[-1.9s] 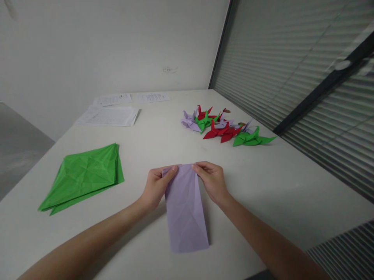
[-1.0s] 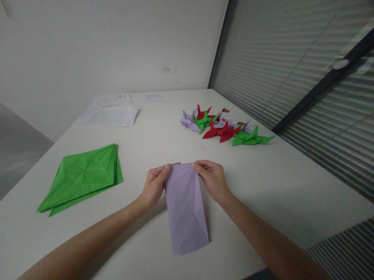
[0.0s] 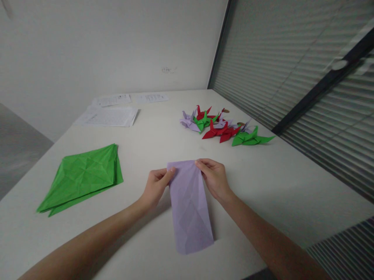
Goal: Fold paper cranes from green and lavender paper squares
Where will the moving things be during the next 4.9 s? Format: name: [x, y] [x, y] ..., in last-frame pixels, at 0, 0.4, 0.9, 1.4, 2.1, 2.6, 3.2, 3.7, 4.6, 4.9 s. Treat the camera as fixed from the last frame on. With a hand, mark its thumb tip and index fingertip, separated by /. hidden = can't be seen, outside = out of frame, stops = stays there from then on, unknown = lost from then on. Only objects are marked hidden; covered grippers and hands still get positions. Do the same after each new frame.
lavender paper sheet: [190, 206] [190, 205] [187, 205] [187, 210] [182, 231] [188, 215] [203, 194] [193, 161] [188, 171] [184, 169]
left hand: [176, 168]/[173, 183] [177, 167]/[177, 181] [177, 166]/[170, 182] [180, 169]/[172, 185] [191, 188]/[182, 202] [191, 186]/[185, 203] [190, 189]/[184, 205] [166, 170]/[173, 165] [183, 194]/[186, 178] [178, 180]/[176, 171]
right hand: [195, 162]/[196, 162] [195, 162]/[196, 162] [195, 162]/[196, 163] [195, 161]/[194, 161] [183, 185]/[187, 185] [195, 173]/[197, 176] [210, 161]/[211, 162] [220, 157]/[217, 155] [194, 173]/[192, 165] [191, 179]/[189, 167]

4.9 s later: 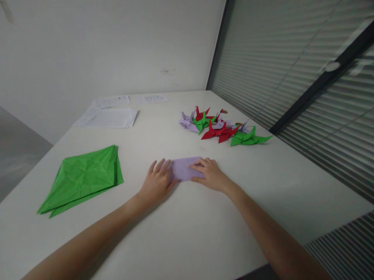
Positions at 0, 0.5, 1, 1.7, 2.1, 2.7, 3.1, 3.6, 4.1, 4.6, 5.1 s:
lavender paper sheet: [183, 169] [180, 167] [179, 168] [175, 166] [178, 170] [182, 174] stops
left hand: [177, 180]/[176, 171] [184, 191]/[186, 178] [177, 183]/[181, 179] [174, 179]/[175, 179] [184, 197]/[185, 188] [187, 207]/[193, 194] [187, 207]/[192, 194] [186, 207]/[192, 194] [187, 205]/[193, 193] [184, 200]/[193, 194] [183, 202]/[195, 190]
right hand: [190, 179]/[188, 167] [191, 173]/[183, 170] [189, 177]/[182, 173] [186, 184]/[183, 178] [196, 168]/[195, 173] [193, 167]/[193, 167] stops

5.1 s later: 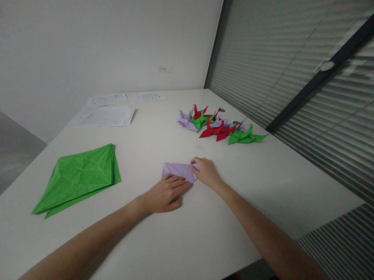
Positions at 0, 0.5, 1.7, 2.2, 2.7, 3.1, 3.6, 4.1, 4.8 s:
left hand: [181, 199]/[193, 188] [182, 202]/[193, 185] [187, 211]/[194, 183] stops
right hand: [191, 166]/[191, 165] [191, 166]/[191, 165] [191, 166]/[191, 165] [191, 166]/[191, 166] [191, 166]/[191, 166] [189, 166]/[192, 165] [189, 166]/[193, 165] [191, 165]/[200, 159] [192, 160]/[191, 171]

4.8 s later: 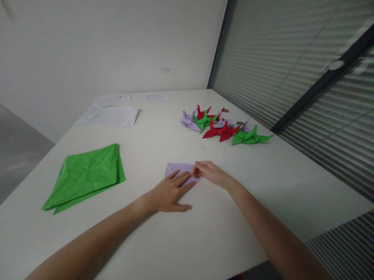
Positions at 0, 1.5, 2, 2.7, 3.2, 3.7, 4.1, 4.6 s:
lavender paper sheet: [183, 170] [188, 170] [191, 177] [185, 169] [192, 174] stops
left hand: [189, 211]/[197, 182] [177, 166]/[178, 154] [180, 181]/[186, 176] [180, 179]/[178, 180] [182, 189]/[185, 185] [187, 203]/[195, 190] [188, 202]/[194, 191] [184, 195]/[194, 188]
right hand: [195, 160]/[194, 172] [201, 168]/[194, 149] [197, 171]/[191, 163] [198, 180]/[186, 179] [204, 185]/[199, 186] [198, 167]/[197, 168] [196, 165]/[197, 166] [195, 166]/[198, 166]

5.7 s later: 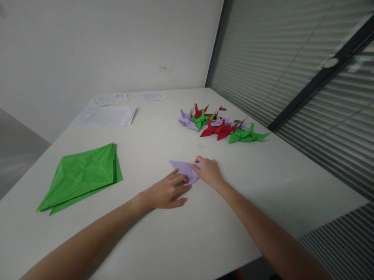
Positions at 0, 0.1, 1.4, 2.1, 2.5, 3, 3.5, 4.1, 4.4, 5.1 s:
lavender paper sheet: [189, 171] [189, 171] [189, 170] [189, 170] [189, 170] [183, 167] [193, 171] [190, 169] [191, 157] [185, 158]
left hand: [185, 201]/[193, 189] [185, 202]/[193, 189] [186, 204]/[195, 186] [186, 204]/[195, 186] [187, 204]/[196, 184] [187, 204]/[195, 186] [187, 205]/[195, 186] [186, 194]/[192, 184] [176, 167]/[170, 150] [180, 144]/[189, 151]
right hand: [192, 164]/[195, 164] [192, 164]/[195, 165] [192, 164]/[195, 164] [192, 165]/[194, 160] [193, 165]/[194, 159] [192, 158]/[187, 167] [218, 140]/[209, 151] [191, 168]/[192, 166] [195, 158]/[198, 159] [188, 166]/[186, 157]

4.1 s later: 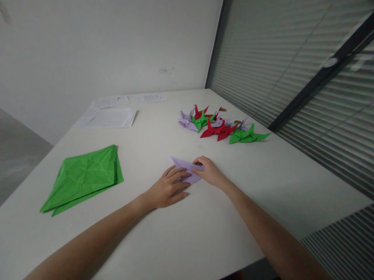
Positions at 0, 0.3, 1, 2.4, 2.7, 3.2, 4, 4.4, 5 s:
lavender paper sheet: [190, 170] [191, 158] [185, 159] [188, 163] [188, 163] [192, 170] [191, 165] [191, 165] [195, 161]
left hand: [186, 195]/[193, 185] [176, 168]/[170, 151] [180, 145]/[189, 151] [185, 153]/[192, 154] [184, 154]/[191, 154] [188, 155]/[193, 155] [191, 155]/[191, 158] [189, 151]/[191, 157] [190, 163]/[189, 166]
right hand: [191, 169]/[192, 167] [195, 159]/[198, 159] [188, 167]/[186, 157] [189, 167]/[188, 157] [196, 161]/[196, 159] [199, 159]/[198, 159] [198, 155]/[198, 158] [199, 155]/[196, 156] [203, 153]/[200, 154]

